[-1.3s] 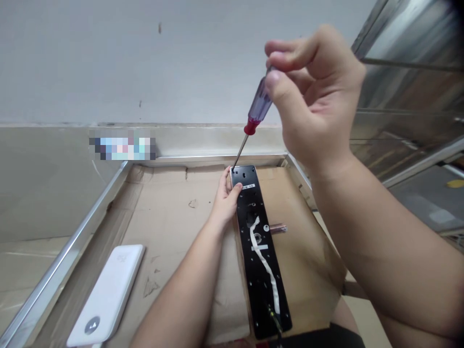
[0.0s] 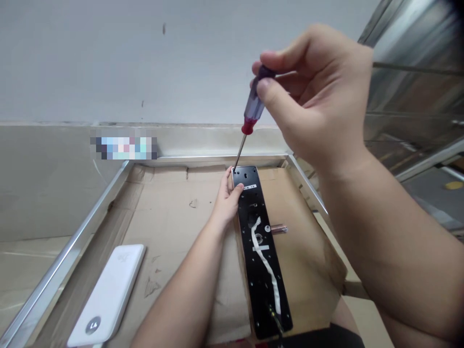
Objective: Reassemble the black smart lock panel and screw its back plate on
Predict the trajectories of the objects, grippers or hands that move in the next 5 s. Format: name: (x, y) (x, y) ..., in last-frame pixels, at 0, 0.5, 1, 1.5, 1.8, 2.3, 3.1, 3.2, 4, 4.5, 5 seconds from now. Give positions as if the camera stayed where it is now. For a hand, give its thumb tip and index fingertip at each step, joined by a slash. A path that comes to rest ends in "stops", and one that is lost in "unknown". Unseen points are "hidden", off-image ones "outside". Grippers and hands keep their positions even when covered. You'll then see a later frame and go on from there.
screwdriver with purple and red handle: (249, 124) (247, 127) (245, 124) (253, 129) (331, 136) (284, 187) (279, 189) (279, 189) (281, 184) (286, 174) (287, 167)
black smart lock panel: (259, 242) (258, 241) (258, 241) (259, 242) (259, 243) (261, 240) (251, 211) stops
left hand: (243, 184)/(232, 168) (243, 184)/(231, 168) (243, 184)/(231, 168) (243, 184)/(231, 168) (243, 184)/(230, 169) (249, 213)/(245, 202) (244, 198)/(241, 194) (244, 198)/(241, 193) (213, 205)/(212, 204) (220, 194)/(218, 195) (244, 204)/(239, 201)
right hand: (261, 89)/(275, 92) (258, 90)/(274, 96) (248, 106)/(265, 85) (254, 119)/(278, 75) (337, 135)/(400, 105) (284, 175)/(283, 159) (278, 178)/(279, 164) (278, 178)/(279, 164) (279, 176)/(282, 162) (288, 166)/(293, 155) (294, 161)/(304, 153)

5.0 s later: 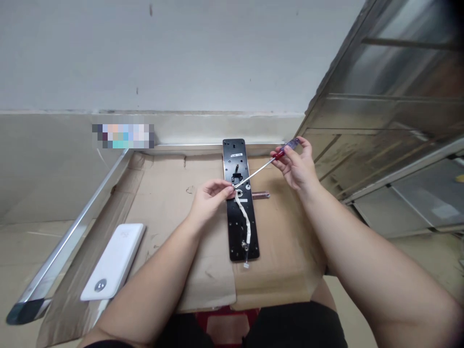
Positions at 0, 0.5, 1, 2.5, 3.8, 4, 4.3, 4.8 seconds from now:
right hand: (284, 148)/(297, 141) (286, 146)/(300, 141) (286, 146)/(300, 142) (285, 148)/(300, 135) (286, 148)/(304, 134) (287, 147)/(307, 131) (290, 148)/(311, 128) (287, 150)/(313, 127)

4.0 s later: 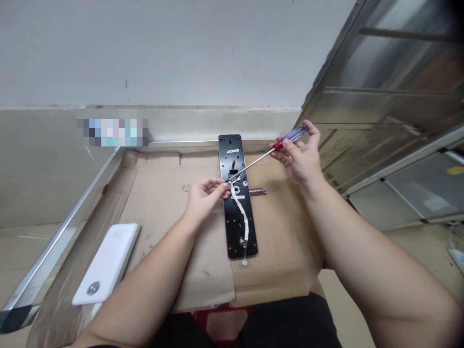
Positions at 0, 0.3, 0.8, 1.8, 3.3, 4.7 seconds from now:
screwdriver with purple and red handle: (279, 146) (280, 146) (281, 147) (326, 215) (280, 217) (281, 220)
small black screw: (228, 182) (228, 183) (229, 185) (253, 220) (249, 224) (248, 224)
left hand: (229, 185)/(225, 184) (230, 186)/(226, 185) (230, 187)/(227, 187) (243, 210)/(226, 172) (242, 216)/(228, 171) (241, 216)/(228, 171)
right hand: (284, 141)/(304, 124) (287, 141)/(308, 121) (284, 144)/(310, 119) (320, 222)/outside (295, 232)/(335, 202) (302, 220)/(332, 213)

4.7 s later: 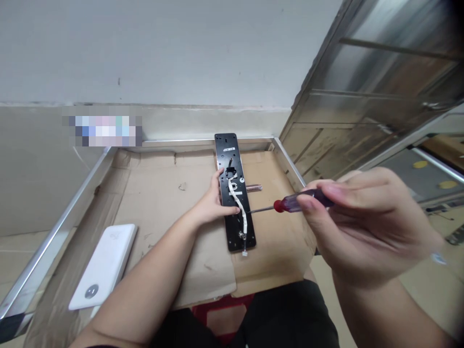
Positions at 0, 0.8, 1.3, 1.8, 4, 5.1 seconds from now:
right hand: (298, 205)/(324, 194) (300, 205)/(326, 200) (305, 200)/(327, 203) (306, 211)/(328, 206) unknown

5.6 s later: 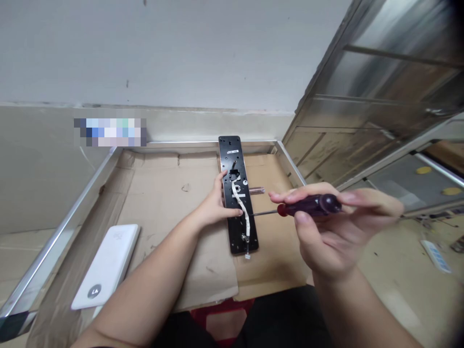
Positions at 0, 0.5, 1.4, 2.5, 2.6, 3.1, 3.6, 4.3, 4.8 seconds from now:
screwdriver with purple and red handle: (283, 210) (287, 209) (281, 220) (276, 215) (276, 215) (280, 213) (282, 213) (284, 213) (279, 217)
right hand: (295, 216)/(346, 204) (303, 195)/(316, 206) (313, 198)/(314, 216) (315, 233)/(309, 241) (302, 232)/(307, 240) (308, 205)/(307, 228) (318, 193)/(309, 217) (329, 196)/(316, 222) (312, 201)/(304, 226)

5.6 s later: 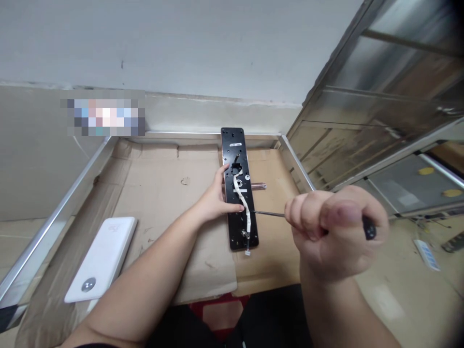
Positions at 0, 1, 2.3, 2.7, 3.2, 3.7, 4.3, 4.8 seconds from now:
screwdriver with purple and red handle: (295, 217) (288, 202) (282, 205) (284, 204) (287, 202) (291, 202) (292, 205) (277, 211)
right hand: (339, 197)/(334, 233) (380, 190)/(324, 203) (328, 209)/(339, 217) (321, 195)/(337, 220) (324, 174)/(334, 211) (323, 163)/(335, 203) (326, 171)/(341, 211) (321, 207)/(339, 229)

